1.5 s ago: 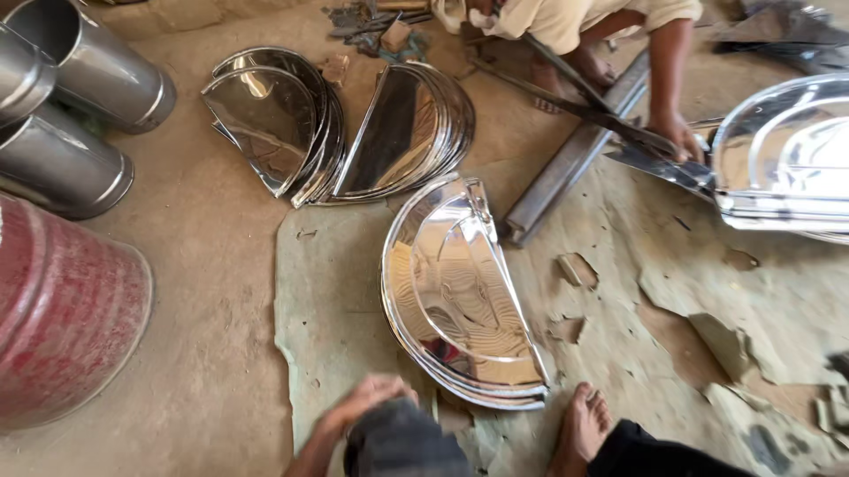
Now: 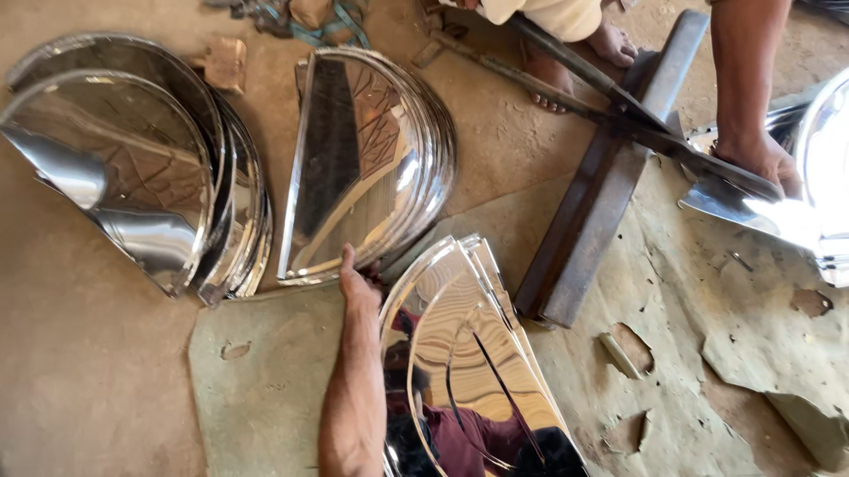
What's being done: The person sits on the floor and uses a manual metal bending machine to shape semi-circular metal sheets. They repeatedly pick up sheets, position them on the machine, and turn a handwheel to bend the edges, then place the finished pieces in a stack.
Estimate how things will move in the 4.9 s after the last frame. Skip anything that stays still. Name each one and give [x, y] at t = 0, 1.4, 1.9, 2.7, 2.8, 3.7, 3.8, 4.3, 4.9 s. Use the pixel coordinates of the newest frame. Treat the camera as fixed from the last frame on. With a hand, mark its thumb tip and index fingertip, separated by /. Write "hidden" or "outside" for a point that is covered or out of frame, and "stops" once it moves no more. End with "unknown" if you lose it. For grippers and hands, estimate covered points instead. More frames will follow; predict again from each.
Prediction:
stack of plain semi-circular steel sheets: [371, 162] [316, 398] [555, 313] [793, 424] [775, 438] stops
shiny semi-circular steel sheet: [352, 159] [307, 377] [500, 286] [723, 391] [719, 388] [721, 384] [710, 403] [685, 423] outside
left hand: [346, 239]/[361, 244] outside/[261, 441] [442, 414]/[447, 369] [612, 387]/[597, 375] [593, 386]/[567, 375] [610, 374]/[590, 363] [589, 379]/[577, 360] [525, 410]/[516, 377] [563, 434]/[516, 381]

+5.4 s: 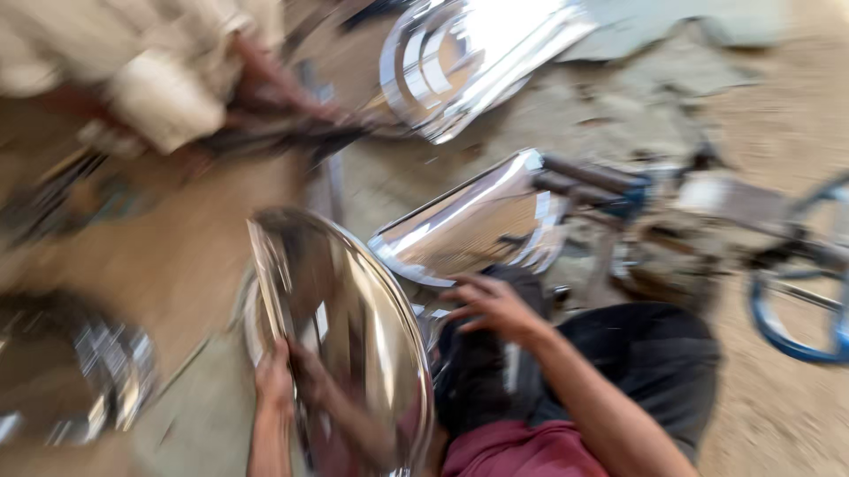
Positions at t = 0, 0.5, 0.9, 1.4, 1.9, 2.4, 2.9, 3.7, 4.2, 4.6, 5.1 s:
shiny semi-circular steel sheet: [348, 344] outside outside [364, 327] [414, 258] [412, 200] [423, 198] [417, 205] [411, 203] [376, 211] [386, 253]
bending machine's screw crank lever: [686, 117] [686, 117] [686, 117] [686, 117] [686, 117] [686, 117] [719, 127] [666, 177] [707, 129] [752, 183] [748, 186]
left hand: [278, 343]/[294, 342] outside outside [294, 305]/[295, 330] [313, 284]/[289, 288] [337, 194]/[324, 190] [343, 181]/[316, 159] [339, 185]/[316, 160] [341, 187]/[317, 161] [299, 213]/[281, 195] [326, 278]/[300, 277]
right hand: [467, 289]/[456, 281] [508, 293]/[491, 288] [503, 298]/[491, 290] [457, 294]/[446, 279] [492, 260]/[486, 253] [546, 241]/[550, 243] [717, 103]/[713, 125] [673, 155]/[668, 202] [686, 110]/[733, 91] [805, 214]/[808, 185] [634, 244]/[623, 246]

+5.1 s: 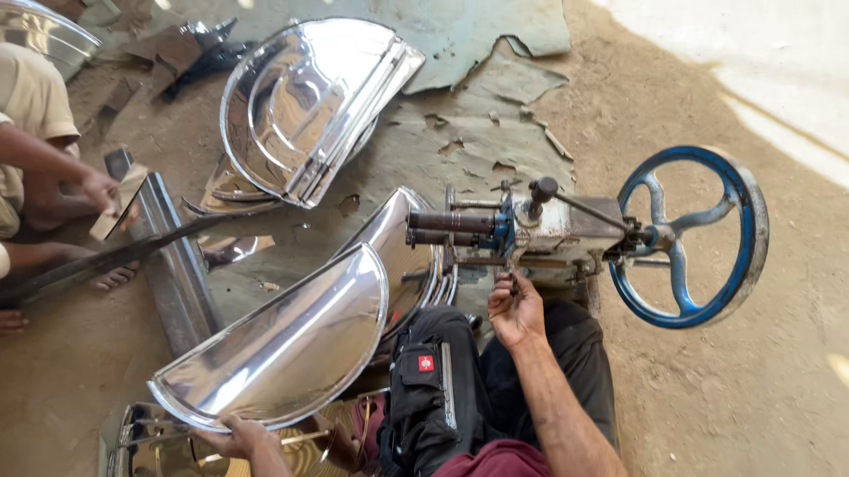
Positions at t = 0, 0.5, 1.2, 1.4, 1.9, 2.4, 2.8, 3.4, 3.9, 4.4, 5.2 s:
bending machine's sliding guide plate: [450, 232] [450, 232] [450, 232] [450, 232] [450, 232] [452, 245] [453, 243] [457, 241] [457, 239] [455, 242] [464, 244]
left hand: [218, 413]/[183, 425] [506, 176]/[501, 178] [417, 163]/[425, 156] [400, 255]/[391, 250] [424, 262]/[422, 254] [446, 269]/[447, 268] [449, 248]/[457, 264] [432, 249]/[424, 248] [420, 239]/[436, 248] [412, 251]/[435, 255] [444, 232]/[450, 233]
right hand: [517, 270]/[509, 274] [509, 304]/[500, 277] [508, 318]/[514, 293] [517, 324]/[534, 297] [507, 329]/[520, 302] [508, 333]/[523, 306] [504, 335]/[517, 308] [501, 339]/[515, 311] [501, 338]/[518, 306] [501, 336]/[515, 307] [456, 203]/[460, 183]

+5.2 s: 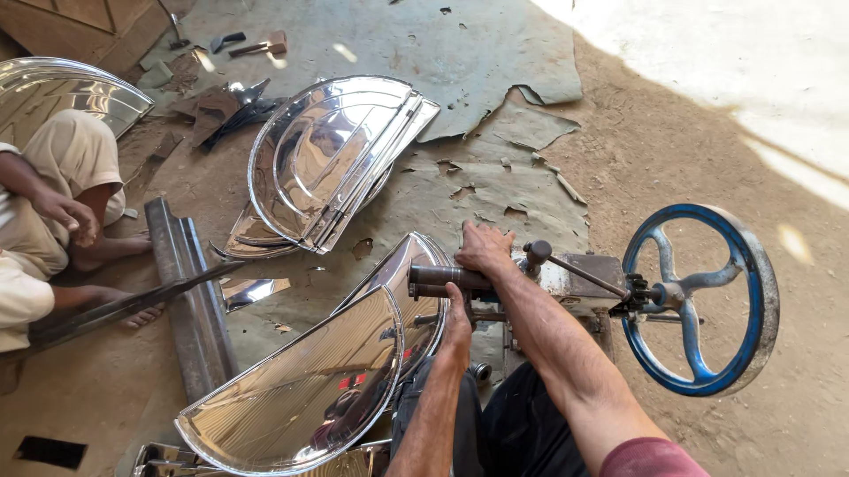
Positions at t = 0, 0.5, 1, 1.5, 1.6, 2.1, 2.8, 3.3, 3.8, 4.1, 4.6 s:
left hand: [452, 285]/[460, 283] [464, 285]/[471, 286] [456, 289]/[455, 291] [446, 286]/[449, 294] [444, 287]/[450, 294] [451, 287]/[462, 288] [468, 283]/[472, 286] [472, 284]/[474, 292] [480, 288]/[484, 287] [405, 338]/[413, 335] [268, 437]/[275, 440]
right hand: [465, 256]/[470, 235] [465, 253]/[463, 229] [458, 246]/[457, 226] [625, 420]/[632, 406] [628, 441]/[637, 429] [617, 421]/[625, 407] [596, 443]/[610, 440] [609, 454]/[616, 439] [610, 318]/[637, 287] [605, 372]/[631, 345] [542, 436]/[563, 406]

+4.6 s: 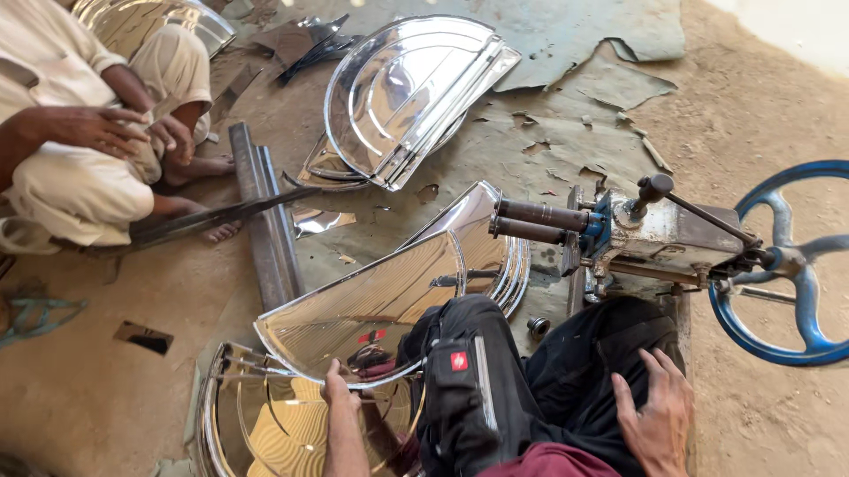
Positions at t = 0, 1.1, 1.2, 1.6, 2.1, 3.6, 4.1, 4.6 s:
shiny semi-circular steel sheet: [361, 311] [343, 335] [347, 330] [382, 294] [409, 267] [466, 267] [461, 251] [461, 251]
left hand: [332, 350]/[336, 355] [279, 415]/[277, 384] [285, 408]/[284, 382] [300, 346]/[300, 340] [311, 294]/[292, 280] [396, 321]/[401, 325] [451, 411]/[441, 388] outside
right hand: [616, 380]/[643, 354] [473, 314]/[477, 292] [477, 308]/[476, 290] [494, 287]/[494, 271] [513, 300]/[516, 282] [530, 326]/[521, 317] [505, 357]/[500, 351] [500, 371]/[491, 358]

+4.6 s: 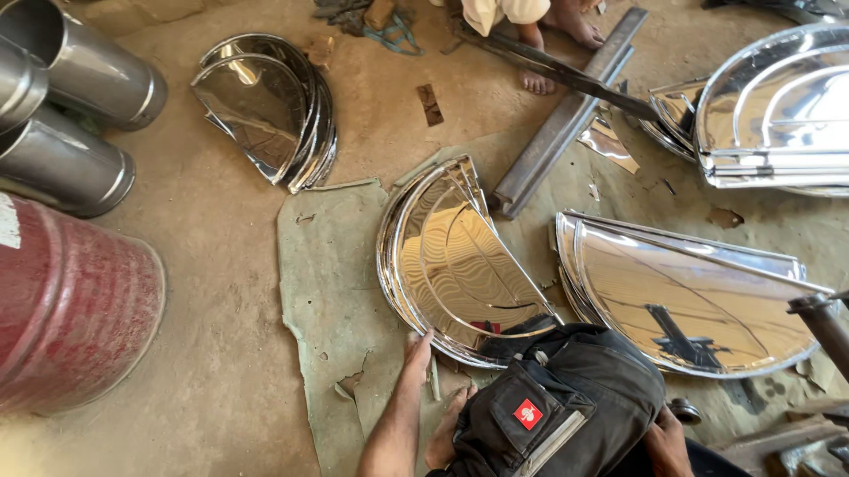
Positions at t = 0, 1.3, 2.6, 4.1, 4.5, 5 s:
stack of dark semi-circular steel sheets: [269, 113] [269, 113] [268, 107] [302, 213] stops
dark semi-circular steel sheet: [252, 117] [252, 117] [252, 117] [271, 201] [246, 169] [384, 203]
left hand: [435, 324]/[411, 327] [349, 248]/[345, 244] [330, 170]/[323, 146] [248, 228]/[251, 235] [242, 224]/[231, 225] [249, 281]/[241, 267]
right hand: [631, 398]/[631, 382] [490, 285]/[488, 281] [479, 50]/[501, 43] [451, 290]/[465, 276] [474, 255]/[487, 241] [541, 220]/[576, 185]

